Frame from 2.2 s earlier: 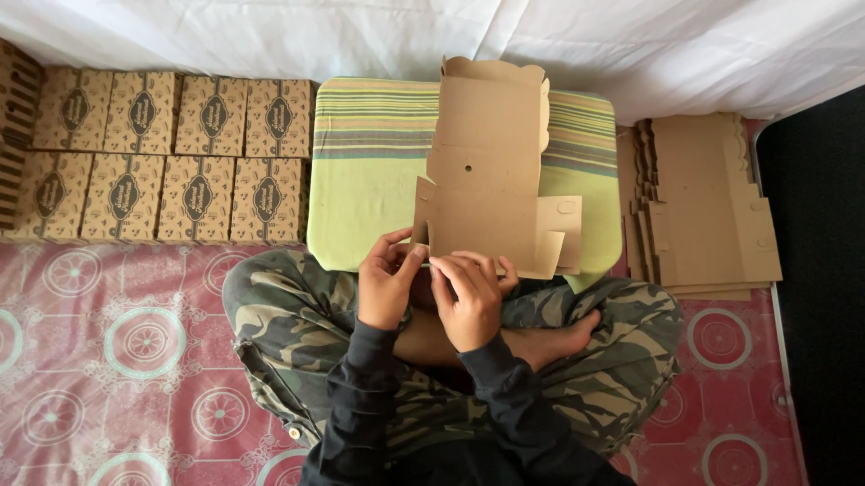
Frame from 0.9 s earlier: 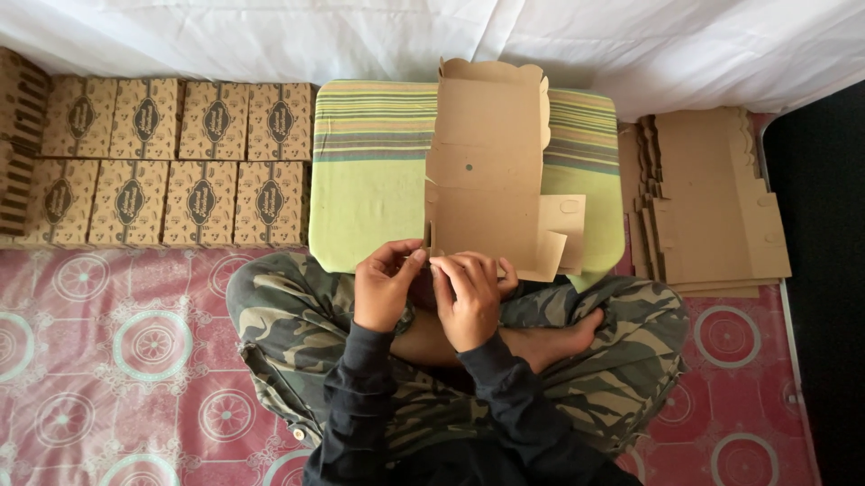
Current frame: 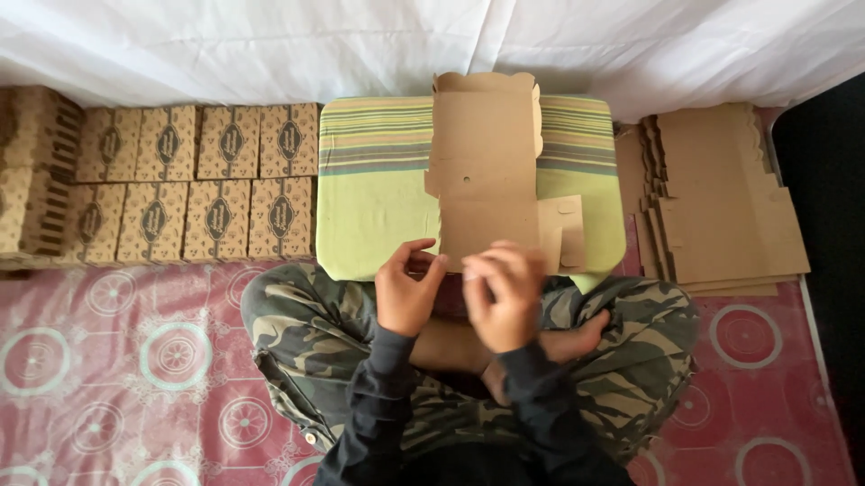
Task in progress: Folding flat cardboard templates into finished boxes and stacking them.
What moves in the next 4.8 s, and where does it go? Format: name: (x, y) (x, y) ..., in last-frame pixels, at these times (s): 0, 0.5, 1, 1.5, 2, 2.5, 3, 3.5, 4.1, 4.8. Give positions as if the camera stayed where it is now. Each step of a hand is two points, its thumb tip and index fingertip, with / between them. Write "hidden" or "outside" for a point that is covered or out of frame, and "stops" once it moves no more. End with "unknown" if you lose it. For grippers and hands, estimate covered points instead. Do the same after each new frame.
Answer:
printed brown cardboard box: (487, 185) (476, 181) (480, 176) (479, 176) (484, 174) (484, 180) (474, 175) (473, 176) (482, 193) (487, 212)
left hand: (444, 260)/(434, 243) (542, 274)/(519, 254) (526, 263)/(526, 247) (530, 267)/(531, 253) (534, 267)/(535, 258) (499, 269)/(508, 252) (428, 209)/(423, 168) (414, 219)/(422, 162) (429, 212)/(437, 186) (446, 212)/(442, 179)
right hand: (468, 265)/(463, 263) (554, 258)/(573, 231) (532, 259)/(553, 230) (530, 261)/(545, 234) (538, 257)/(536, 246) (561, 243)/(559, 231) (519, 207)/(525, 166) (525, 191)/(522, 159) (516, 195)/(512, 180) (537, 192)/(538, 179)

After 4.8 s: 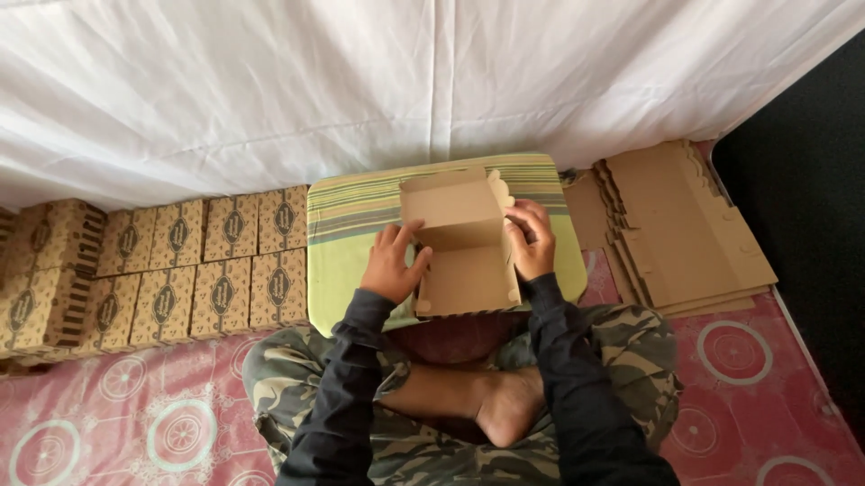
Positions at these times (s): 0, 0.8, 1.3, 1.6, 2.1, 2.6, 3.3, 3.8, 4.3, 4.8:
left hand: (429, 250)/(422, 222) (473, 231)/(473, 227) (434, 279)/(410, 237) (425, 280)/(407, 241) (416, 275)/(405, 243) (413, 267)/(406, 255) (419, 273)/(408, 258) (417, 272)/(399, 253) (416, 271)/(408, 262) (410, 270)/(408, 259)
right hand: (507, 222)/(505, 210) (509, 223)/(501, 212) (501, 225)/(497, 219) (479, 237)/(484, 227) (428, 263)/(427, 258) (430, 266)/(433, 260) (427, 270)/(427, 264) (419, 273)/(418, 267) (416, 278)/(424, 266) (416, 276)/(424, 264)

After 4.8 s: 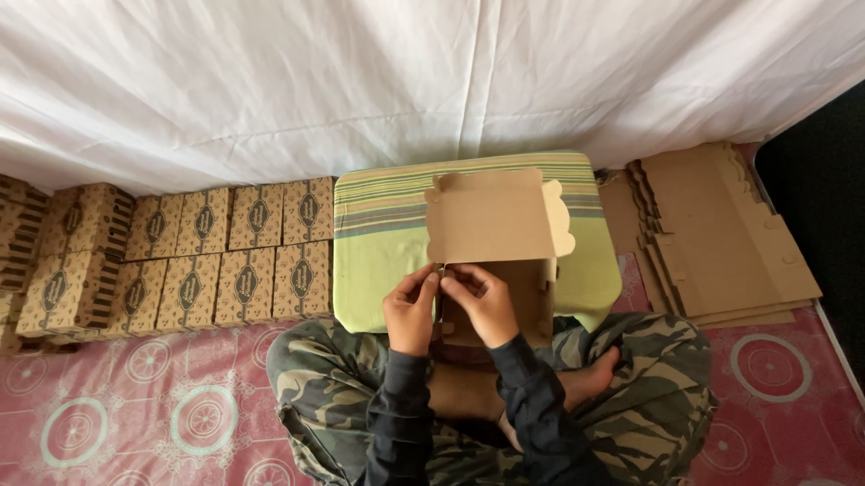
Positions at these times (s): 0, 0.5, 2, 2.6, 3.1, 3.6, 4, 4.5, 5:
printed brown cardboard box: (499, 258) (489, 254) (452, 260) (448, 260) (445, 254) (446, 251) (480, 237) (503, 276) (519, 288)
left hand: (433, 275)/(431, 264) (435, 272)/(432, 263) (497, 271)/(495, 253) (502, 274)/(499, 248) (502, 272)/(501, 249) (503, 278)/(502, 242) (471, 291)/(481, 276) (419, 267)/(410, 238) (488, 295)/(501, 264)
right hand: (438, 282)/(446, 269) (446, 281)/(446, 269) (508, 264)/(512, 264) (515, 258)/(515, 263) (519, 258)/(512, 260) (501, 271)/(500, 251) (548, 253)/(551, 249) (560, 266)/(564, 265) (535, 279)/(542, 263)

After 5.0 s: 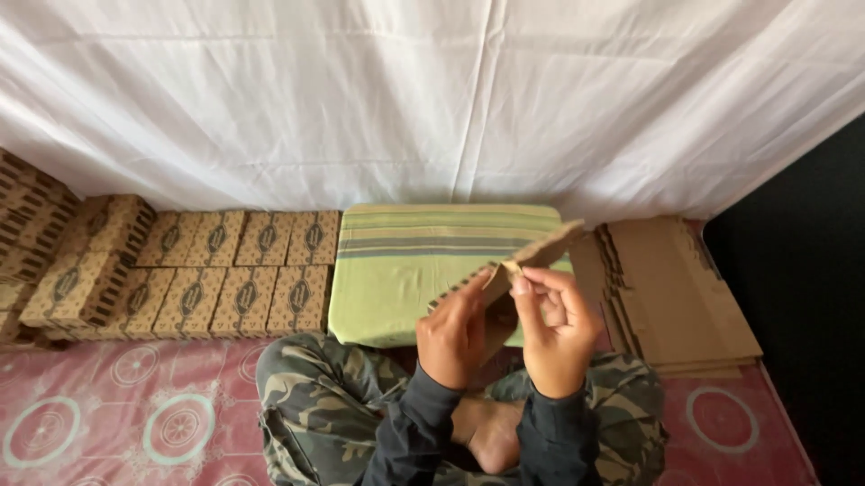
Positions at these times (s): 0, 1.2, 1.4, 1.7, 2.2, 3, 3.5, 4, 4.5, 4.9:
printed brown cardboard box: (503, 286) (515, 302) (514, 298) (516, 295) (533, 299) (485, 316) (477, 240) (473, 242) (472, 248) (470, 249)
left hand: (478, 291)/(490, 264) (488, 301)/(492, 293) (493, 305)/(497, 294) (496, 303)/(497, 288) (500, 306)/(510, 282) (402, 280)/(401, 265) (426, 195)/(436, 180) (429, 246)/(444, 226) (426, 274)/(439, 247) (426, 277)/(438, 255)
right hand: (516, 281)/(522, 268) (498, 306)/(501, 299) (499, 306)/(503, 297) (505, 305)/(509, 292) (513, 300)/(512, 294) (549, 284)/(578, 262) (546, 200)/(534, 183) (527, 250)/(509, 236) (521, 273)/(506, 254) (518, 281)/(504, 259)

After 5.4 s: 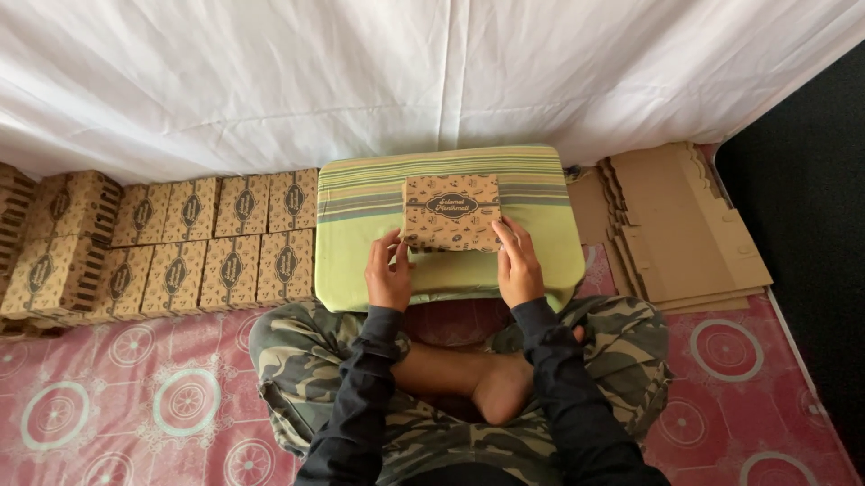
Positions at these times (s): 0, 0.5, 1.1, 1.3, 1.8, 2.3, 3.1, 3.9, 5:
printed brown cardboard box: (451, 212) (451, 213) (451, 212) (451, 211) (452, 213) (451, 212) (435, 235) (148, 282) (118, 289)
left hand: (401, 244)/(399, 228) (406, 237)/(404, 231) (403, 233)/(394, 222) (402, 235)/(402, 228) (404, 239)/(405, 236) (410, 238)/(408, 227) (405, 278)/(376, 256) (143, 316)/(141, 332) (107, 312)/(112, 336)
right hand: (505, 244)/(491, 223) (498, 248)/(488, 220) (488, 247)/(494, 214) (484, 250)/(495, 214) (487, 254)/(498, 215) (482, 257)/(501, 218) (482, 233)/(490, 228) (456, 242)/(457, 240) (463, 249)/(462, 246)

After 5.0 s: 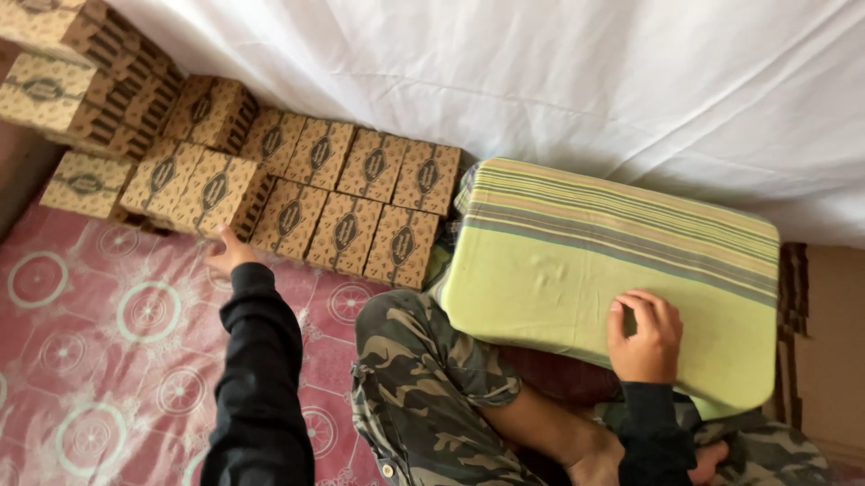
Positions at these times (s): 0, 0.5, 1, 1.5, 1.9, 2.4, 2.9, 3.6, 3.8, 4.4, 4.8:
flat cardboard box template: (837, 344) (837, 344) (837, 344) (837, 344) (837, 344) (852, 339) outside outside outside (624, 337) (665, 342)
left hand: (218, 217)/(214, 240) (476, 229)/(470, 208) (514, 263)/(506, 236) (515, 262)/(507, 238) (515, 262)/(508, 236) (515, 264)/(507, 240) (514, 265)/(506, 240) (518, 266)/(510, 238) (520, 265)/(511, 237) (522, 274)/(520, 274) (537, 350)/(523, 347)
right hand: (614, 303)/(617, 300) (613, 305)/(616, 295) (766, 326)/(771, 317) (780, 377)/(806, 366) (782, 386)/(806, 372) (794, 400)/(801, 399) outside outside outside (791, 474)/(805, 454) (812, 485)/(819, 467)

